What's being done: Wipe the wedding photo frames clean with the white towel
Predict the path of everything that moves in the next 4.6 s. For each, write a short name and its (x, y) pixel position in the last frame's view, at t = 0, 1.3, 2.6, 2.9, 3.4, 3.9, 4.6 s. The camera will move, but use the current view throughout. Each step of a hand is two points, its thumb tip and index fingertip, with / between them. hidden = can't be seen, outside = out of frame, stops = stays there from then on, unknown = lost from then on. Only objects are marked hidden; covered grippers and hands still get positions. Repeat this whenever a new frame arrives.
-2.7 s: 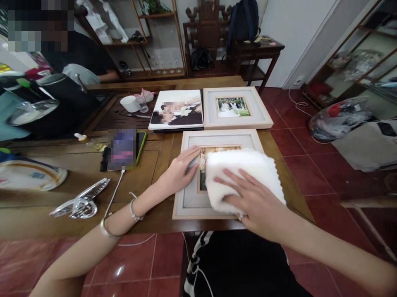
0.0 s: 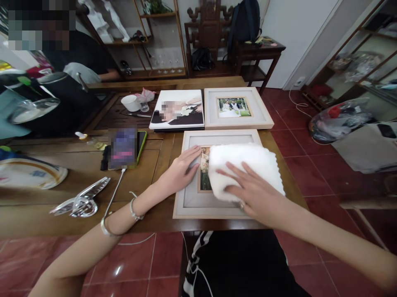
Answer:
white fluffy towel: (244, 172) (243, 158) (235, 152) (230, 137) (235, 174) (234, 162) (231, 163)
left hand: (199, 164)/(206, 150) (199, 163)/(206, 151) (198, 163)/(205, 153) (198, 163)/(206, 155) (197, 163)/(204, 150) (197, 163)/(204, 151) (193, 159)/(201, 151)
right hand: (247, 199)/(222, 192) (234, 180)/(218, 169) (231, 177)/(213, 170) (224, 155)/(206, 149) (229, 199)/(210, 193) (231, 182)/(211, 175) (226, 186)/(208, 182)

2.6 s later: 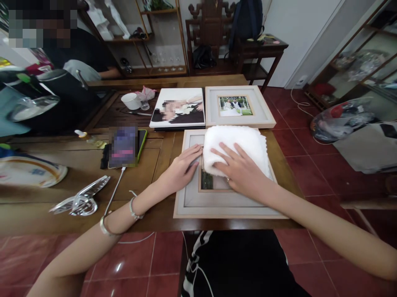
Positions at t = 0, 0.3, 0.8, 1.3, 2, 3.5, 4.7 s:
white fluffy towel: (236, 152) (230, 136) (236, 174) (235, 161) (231, 162) (225, 186) (224, 135)
left hand: (198, 163)/(205, 152) (198, 162)/(206, 154) (197, 162)/(203, 149) (197, 162)/(204, 150) (192, 158)/(201, 150) (196, 158)/(198, 141) (201, 163)/(206, 156)
right hand: (231, 177)/(212, 170) (224, 155)/(206, 148) (229, 199)/(209, 192) (231, 182)/(211, 174) (226, 186)/(208, 182) (222, 214)/(208, 218) (227, 154)/(210, 151)

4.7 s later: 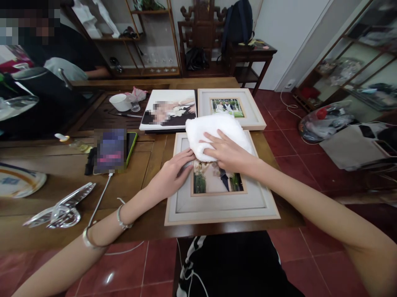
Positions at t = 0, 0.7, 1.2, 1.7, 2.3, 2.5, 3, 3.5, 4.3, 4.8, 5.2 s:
white fluffy towel: (217, 138) (256, 176) (247, 154) (245, 146) (247, 184) (249, 152) (246, 146) (256, 207) (242, 141) (251, 193) (246, 166)
right hand: (220, 156)/(203, 154) (260, 204)/(233, 199) (254, 175)/(232, 170) (245, 166)/(224, 160) (257, 212)/(225, 203) (247, 172)/(228, 161) (244, 165)/(223, 156) (262, 239)/(227, 231) (232, 159)/(217, 150) (256, 226)/(227, 221) (247, 188)/(225, 179)

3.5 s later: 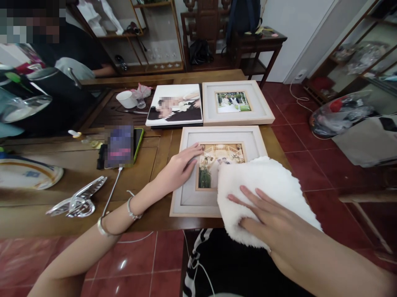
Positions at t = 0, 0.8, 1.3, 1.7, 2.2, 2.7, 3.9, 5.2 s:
white fluffy towel: (264, 202) (248, 135) (258, 188) (253, 161) (244, 141) (248, 206) (244, 185) (238, 176)
right hand: (270, 234)/(234, 225) (238, 154)/(223, 145) (263, 221)/(233, 215) (254, 183)/(231, 174) (246, 161)/(222, 154) (259, 236)/(225, 233) (250, 215)/(223, 212) (240, 202)/(215, 198)

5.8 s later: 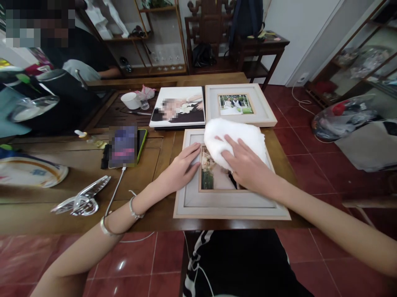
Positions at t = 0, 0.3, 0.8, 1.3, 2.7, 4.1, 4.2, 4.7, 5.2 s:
white fluffy towel: (236, 146) (226, 133) (240, 190) (240, 145) (265, 179) (267, 144) (268, 154) (275, 187) (260, 124)
right hand: (235, 164)/(215, 154) (223, 152)/(204, 145) (237, 220)/(215, 216) (238, 165)/(218, 154) (278, 203)/(248, 193) (267, 164)/(246, 162) (266, 174)/(246, 172) (283, 213)/(252, 209) (261, 147)/(243, 141)

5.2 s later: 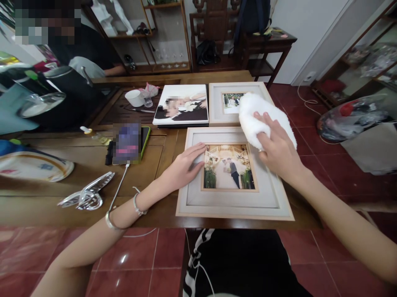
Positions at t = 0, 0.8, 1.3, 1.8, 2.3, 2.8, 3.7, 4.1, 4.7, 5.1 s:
white fluffy towel: (265, 124) (275, 196) (259, 131) (268, 177) (257, 169) (244, 129) (247, 172) (240, 133) (238, 154) (243, 190)
right hand: (266, 147)/(248, 141) (274, 226)/(244, 215) (256, 151)/(239, 137) (269, 205)/(238, 195) (257, 193)/(233, 182) (240, 148)/(223, 139) (246, 197)/(220, 186) (235, 153)/(218, 140) (232, 174)/(214, 170) (250, 220)/(220, 213)

